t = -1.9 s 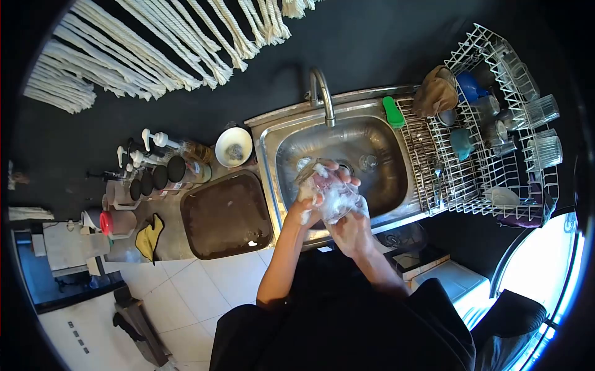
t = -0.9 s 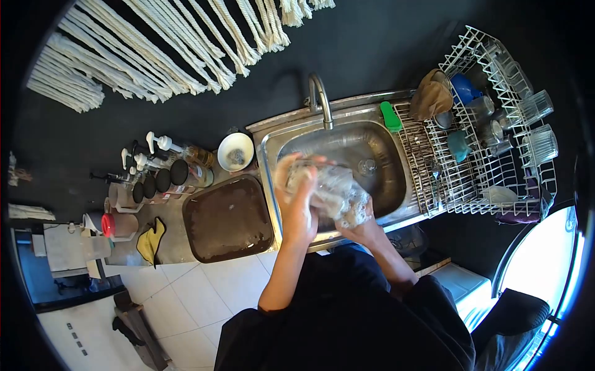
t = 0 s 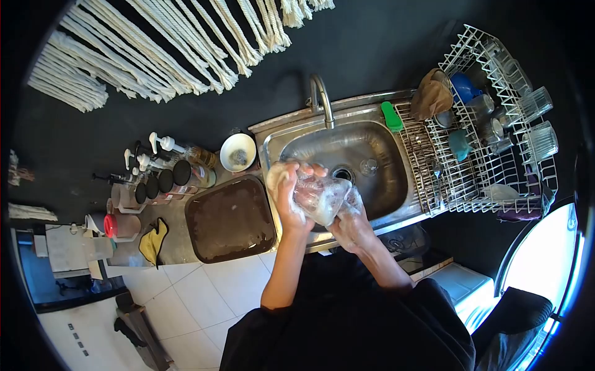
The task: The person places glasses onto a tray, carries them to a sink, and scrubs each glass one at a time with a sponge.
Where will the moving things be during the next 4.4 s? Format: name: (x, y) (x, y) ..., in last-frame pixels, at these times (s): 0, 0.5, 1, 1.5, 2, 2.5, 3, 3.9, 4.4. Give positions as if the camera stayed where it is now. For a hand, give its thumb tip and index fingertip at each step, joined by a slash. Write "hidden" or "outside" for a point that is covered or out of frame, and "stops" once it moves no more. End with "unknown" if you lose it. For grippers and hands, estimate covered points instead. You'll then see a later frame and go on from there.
clear drinking glass: (313, 193) (319, 190) (320, 188) (323, 190) (320, 184) (322, 186) (324, 188) (324, 187) (302, 178)
soapy pink sponge: (309, 192) (321, 192) (328, 192) (322, 197) (323, 182) (329, 188) (329, 189) (324, 173) (332, 202)
left hand: (286, 174)/(296, 167) (307, 181)/(309, 164) (323, 176)/(311, 159) (305, 167)/(297, 150) (309, 187)/(322, 159) (322, 183)/(312, 165) (323, 182)/(310, 164) (299, 177)/(320, 163) (270, 164)/(282, 154)
right hand: (328, 198)/(323, 184) (316, 220)/(318, 190) (318, 214)/(316, 188) (321, 207)/(319, 186) (336, 191)/(336, 172) (323, 208)/(320, 188) (323, 209)/(321, 186) (319, 191)/(316, 175) (317, 212)/(318, 196)

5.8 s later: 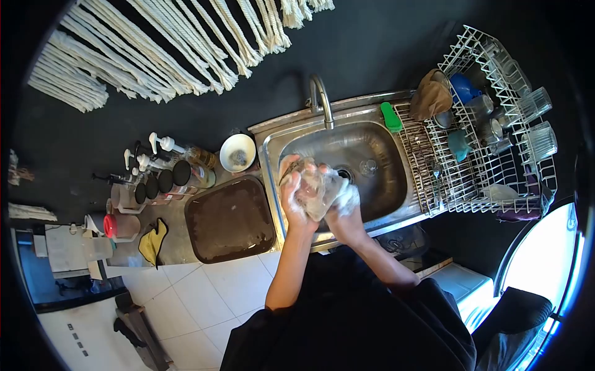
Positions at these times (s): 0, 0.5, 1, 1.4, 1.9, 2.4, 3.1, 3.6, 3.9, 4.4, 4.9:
clear drinking glass: (312, 186) (303, 183) (324, 197) (320, 182) (314, 177) (299, 182) (296, 212) (312, 201) (324, 202) (303, 203) (327, 209)
soapy pink sponge: (323, 188) (310, 181) (336, 189) (337, 165) (326, 203) (336, 194) (315, 218) (326, 204) (340, 209) (351, 218) (349, 220)
left hand: (295, 175)/(299, 157) (286, 162)/(291, 158) (327, 217)/(330, 183) (324, 201)/(318, 162) (285, 187)/(322, 163) (298, 184)/(299, 165) (281, 200)/(288, 192) (314, 189)/(299, 178) (328, 218)/(341, 194) (319, 209)/(301, 197) (341, 214)/(327, 196)
right hand: (313, 204)/(311, 187) (309, 205)/(304, 185) (333, 210)/(323, 195) (329, 171)/(329, 160) (299, 215)/(302, 186) (321, 201)/(338, 180) (297, 227)/(293, 206) (311, 218)/(314, 191) (339, 213)/(339, 195) (351, 206)/(346, 199) (339, 206)/(337, 202)

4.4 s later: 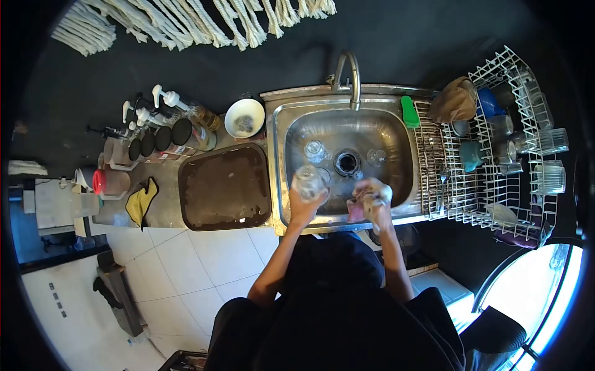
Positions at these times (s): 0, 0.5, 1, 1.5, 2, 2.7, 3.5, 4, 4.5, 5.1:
clear drinking glass: (311, 183) (332, 192) (352, 190) (339, 182) (341, 184) (340, 182) hidden hidden hidden hidden
clear drinking glass: (377, 157) (377, 157) (377, 157) (377, 157) (377, 157) (374, 161) (359, 169) (346, 164) (331, 160) (347, 156)
soapy pink sponge: (359, 207) (351, 207) (367, 202) (352, 202) (354, 205) (386, 179) (382, 148) (366, 173) (352, 174) (343, 154)
left hand: (326, 191)/(308, 176) (345, 200)/(333, 179) (361, 187)/(352, 181) (344, 179)/(345, 181) (346, 183)/(339, 181) (372, 162)/(367, 158) (355, 146)/(363, 146) (327, 151)/(353, 138) (306, 148)/(321, 142) (324, 175)/(331, 159)
right hand: (361, 194)/(357, 186) (344, 192)/(342, 186) (370, 184)/(370, 183) (350, 190)/(359, 184) (353, 191)/(362, 183) (379, 166)/(386, 152) (383, 150)/(384, 146) (343, 185)/(349, 173) (349, 184)/(350, 168) (361, 173)/(358, 152)

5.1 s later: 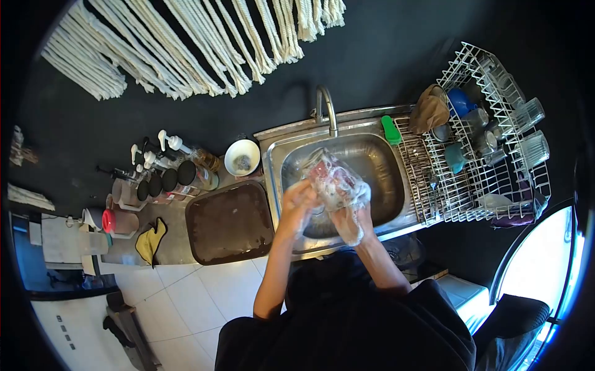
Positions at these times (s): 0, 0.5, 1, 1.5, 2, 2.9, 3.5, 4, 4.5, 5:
clear drinking glass: (330, 176) (307, 190) (315, 187) (307, 184) (318, 181) (317, 189) (310, 190) (309, 190) (328, 194) (318, 188)
soapy pink sponge: (324, 173) (304, 193) (317, 185) (309, 190) (320, 182) (319, 192) (318, 189) (334, 195) (336, 200) (329, 198)
left hand: (311, 193)/(317, 181) (277, 174)/(288, 167) (303, 192)/(311, 162) (289, 173)/(302, 159) (302, 176)/(306, 165) (298, 181)/(313, 163) (286, 179)/(302, 166) (286, 182)/(302, 169) (318, 186)/(312, 169) (314, 177)/(317, 170)
right hand: (340, 186)/(336, 170) (318, 218)/(314, 199) (334, 199)/(335, 188) (320, 195)/(319, 183) (331, 197)/(330, 192) (331, 193)/(329, 183) (325, 196)/(321, 185) (323, 201)/(332, 193) (336, 204)/(339, 193) (327, 209)/(321, 201)

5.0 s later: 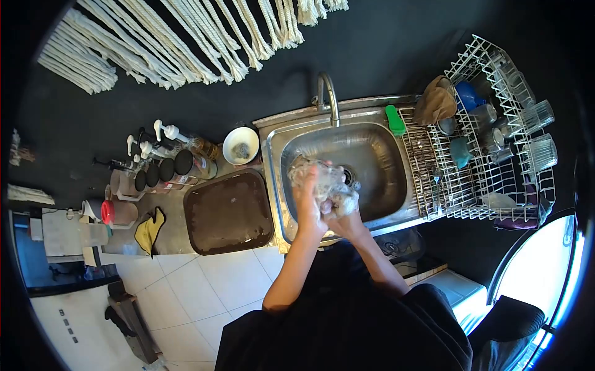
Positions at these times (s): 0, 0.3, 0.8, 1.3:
left hand: (313, 170)/(317, 162) (306, 169)/(314, 159) (310, 171)/(320, 161) (315, 185)/(316, 157)
right hand: (326, 203)/(321, 195) (337, 193)/(335, 177) (321, 203)/(320, 190) (358, 185)/(339, 170)

